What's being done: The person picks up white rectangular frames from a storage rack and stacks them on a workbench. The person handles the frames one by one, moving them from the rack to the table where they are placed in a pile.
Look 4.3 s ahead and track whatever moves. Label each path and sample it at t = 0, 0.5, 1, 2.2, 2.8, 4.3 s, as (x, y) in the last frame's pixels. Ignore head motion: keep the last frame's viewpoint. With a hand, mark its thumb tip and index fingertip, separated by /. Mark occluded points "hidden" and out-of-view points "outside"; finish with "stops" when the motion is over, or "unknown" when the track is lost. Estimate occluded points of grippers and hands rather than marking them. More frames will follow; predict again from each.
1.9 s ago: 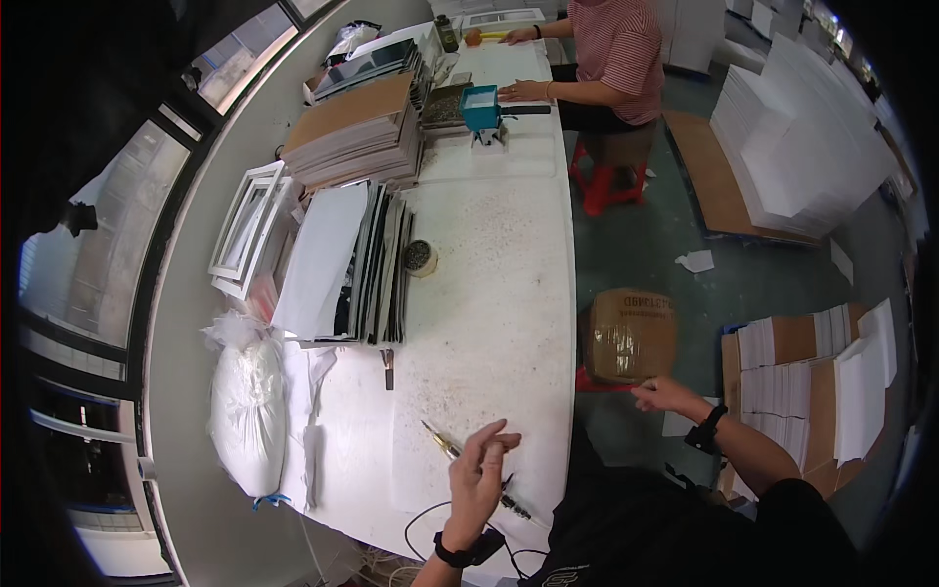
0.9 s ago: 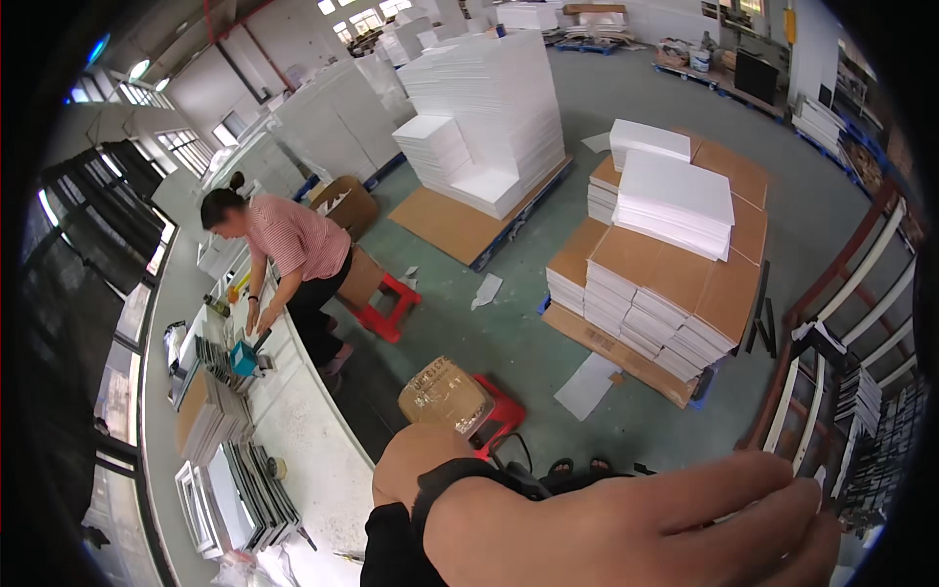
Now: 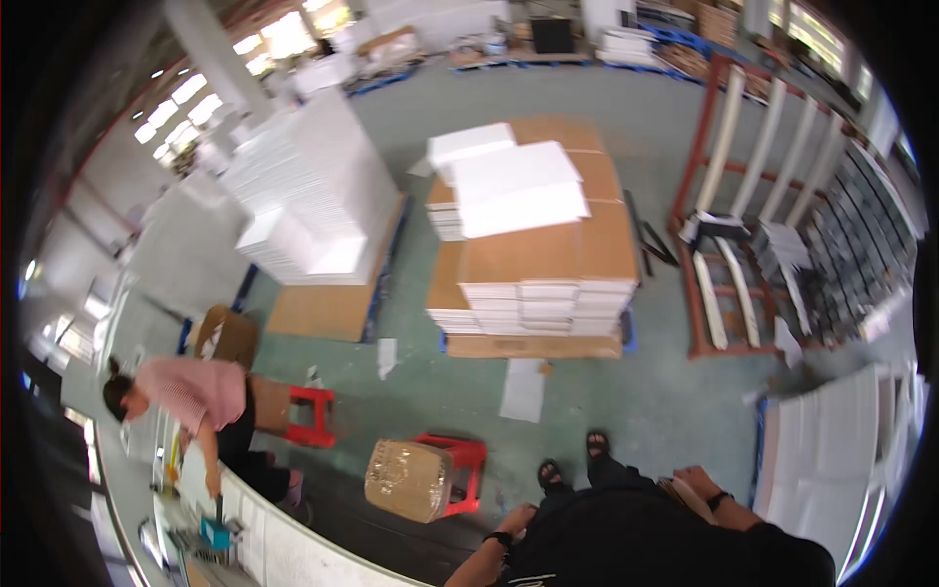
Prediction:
left hand: (535, 512)/(539, 510) (560, 473)/(561, 468) (679, 395)/(677, 401) (774, 275)/(772, 284) (783, 255)/(776, 253) (776, 251)/(770, 252)
right hand: (674, 478)/(677, 479) (686, 486)/(685, 488) (772, 456)/(762, 464) (825, 300)/(822, 306) (802, 262)/(801, 271) (805, 282)/(801, 287)

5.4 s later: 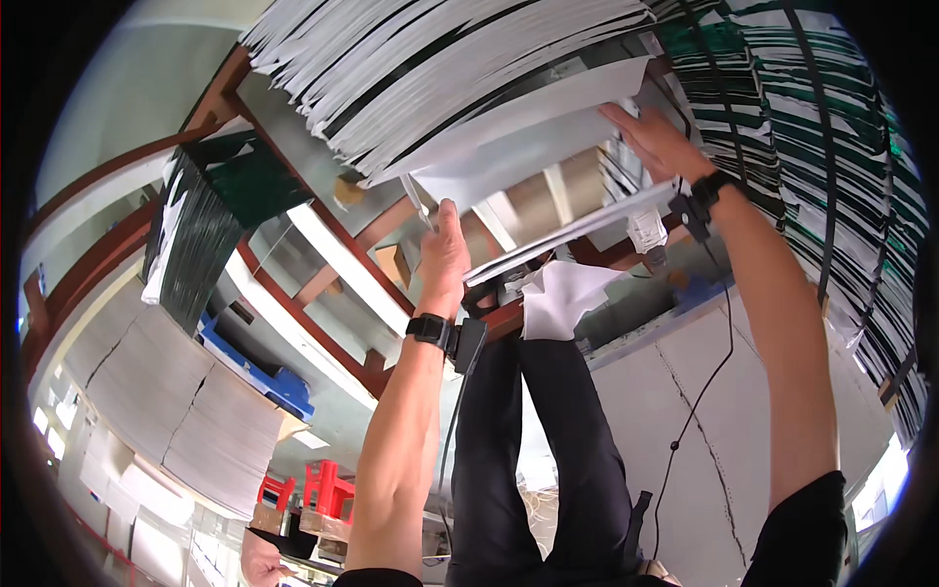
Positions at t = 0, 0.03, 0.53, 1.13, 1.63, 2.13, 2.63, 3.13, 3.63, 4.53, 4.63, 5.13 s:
bunch of bare mirror panes: (540, 198) (553, 199) (530, 451) (501, 581) outside (351, 586) (331, 581) (328, 580) (336, 586) outside stops
left hand: (457, 197)/(471, 235) (458, 201)/(470, 240) (440, 483)/(438, 472) outside/(431, 570) outside/(415, 580) outside/(394, 572) outside/(376, 575) (354, 584)/(362, 573) outside/(367, 581) outside stops
right hand: (620, 110)/(619, 122) (624, 118)/(624, 134) (642, 396)/(653, 372) (614, 527)/(625, 494) outside/(369, 573) (304, 568)/(308, 559) (291, 559)/(291, 554) (291, 563)/(292, 556) (307, 572)/(305, 563) outside stops

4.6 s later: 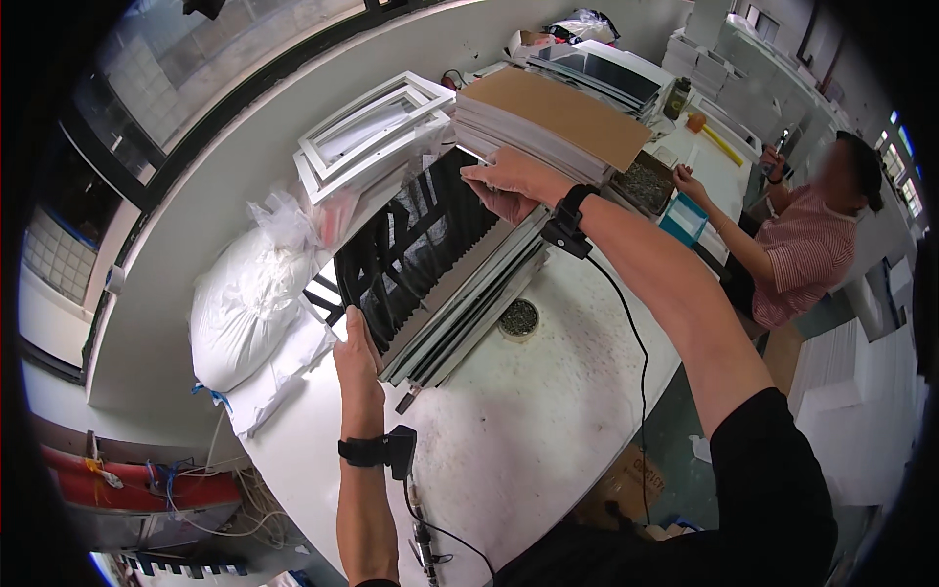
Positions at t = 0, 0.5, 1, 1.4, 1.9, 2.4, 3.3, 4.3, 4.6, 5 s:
left hand: (350, 309)/(370, 321) (350, 302)/(372, 326) (295, 284)/(303, 339) (577, 560)/(567, 569) outside outside outside outside outside outside
right hand: (468, 175)/(481, 183) (461, 186)/(494, 181) (478, 187)/(500, 182) (641, 418)/(640, 406) outside outside outside outside outside outside

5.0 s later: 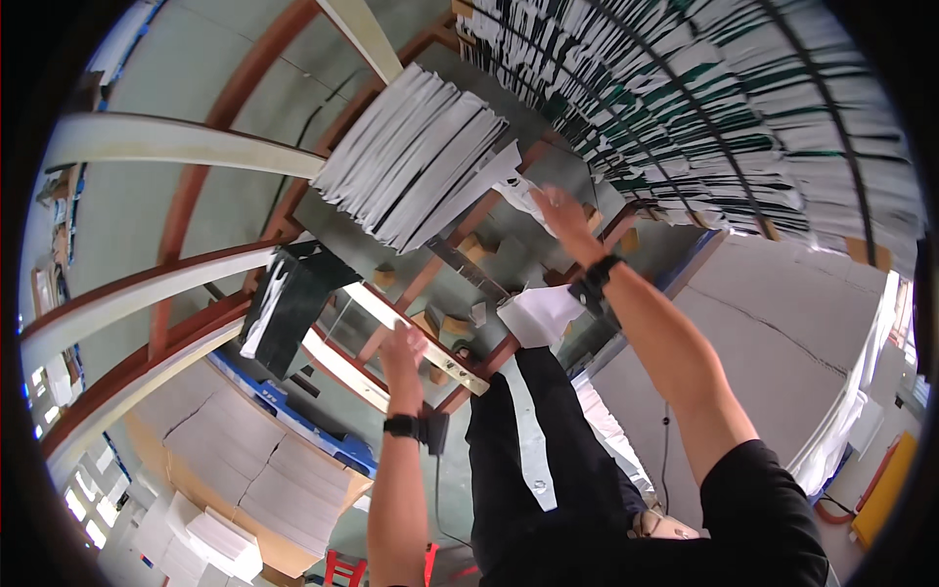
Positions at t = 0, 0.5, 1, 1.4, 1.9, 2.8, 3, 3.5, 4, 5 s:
bunch of paper-covered mirror panes: (452, 191) (452, 197) (454, 193) (461, 203) (483, 215) (520, 389) (531, 469) (518, 503) outside outside
left hand: (398, 322)/(410, 322) (385, 236)/(390, 249) (384, 240)/(391, 250) (397, 256)/(404, 254) (424, 245)/(445, 251) (456, 423)/(450, 419) (451, 511)/(444, 497) (481, 574)/(492, 553) outside outside
right hand: (534, 192)/(546, 198) (487, 118)/(495, 126) (489, 119)/(493, 124) (508, 129)/(505, 135) (512, 156)/(526, 161) (608, 350)/(593, 338) (610, 428)/(615, 402) (549, 444)/(566, 397) outside/(424, 580) outside

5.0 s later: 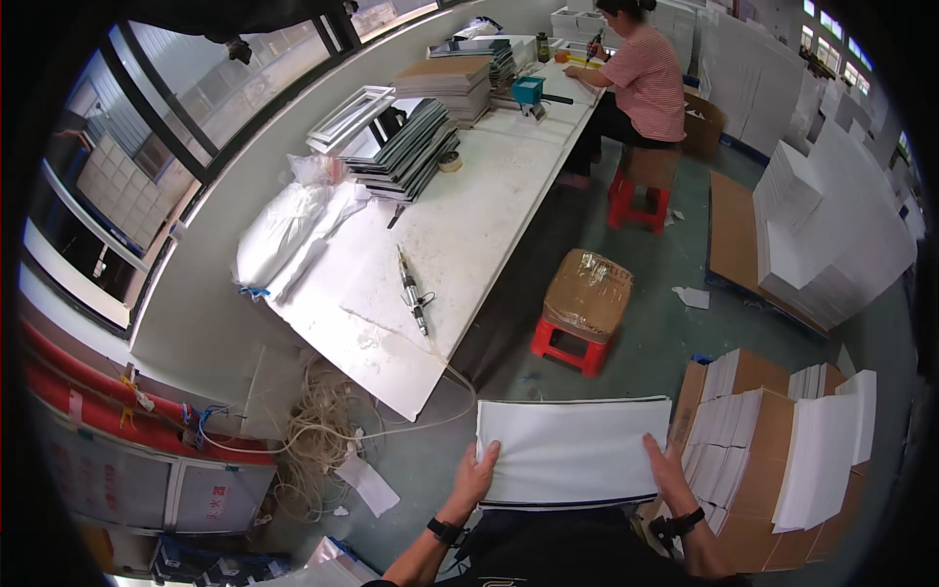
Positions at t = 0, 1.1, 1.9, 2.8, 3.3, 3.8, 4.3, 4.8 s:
bunch of paper-covered mirror panes: (572, 452) (398, 147) (385, 128) (384, 131) (396, 133) stops
left hand: (494, 444)/(487, 445) (348, 163)/(354, 177) (350, 139)/(360, 155) (351, 139)/(351, 164) (403, 208)/(406, 226) (441, 296)/(446, 307) (504, 442)/(509, 455) (560, 469)/(565, 465)
right hand: (648, 435)/(646, 432) (420, 95)/(434, 107) (399, 99)/(417, 101) (400, 103)/(411, 100) (421, 80)/(423, 81) (439, 201)/(443, 214) (470, 260)/(470, 253) (469, 349)/(478, 349)

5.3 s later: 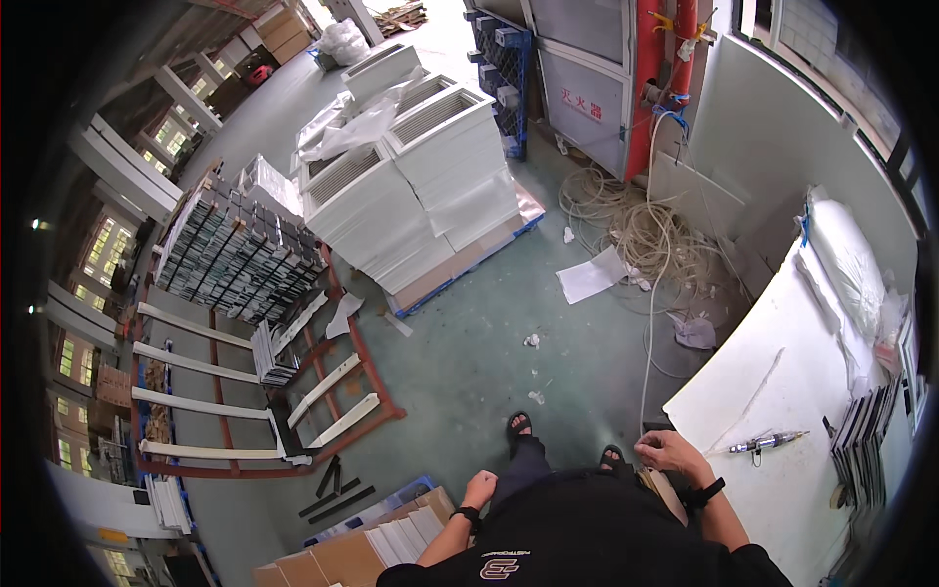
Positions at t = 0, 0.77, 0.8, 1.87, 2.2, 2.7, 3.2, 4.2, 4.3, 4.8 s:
left hand: (493, 476)/(494, 477) (481, 370)/(485, 375) (481, 364)/(485, 369) (499, 84)/(505, 90) (458, 72)/(464, 77) (406, 50)/(412, 66) (391, 55)/(396, 75) (390, 63)/(397, 73) (389, 66)/(394, 76) (396, 68)/(398, 80)
right hand: (636, 447)/(639, 450) (578, 310)/(584, 314) (580, 300)/(585, 305) (536, 96)/(538, 100) (477, 49)/(478, 59) (411, 35)/(416, 45) (393, 54)/(393, 58) (394, 52)/(398, 59) (397, 52)/(403, 60) (416, 48)/(420, 66)

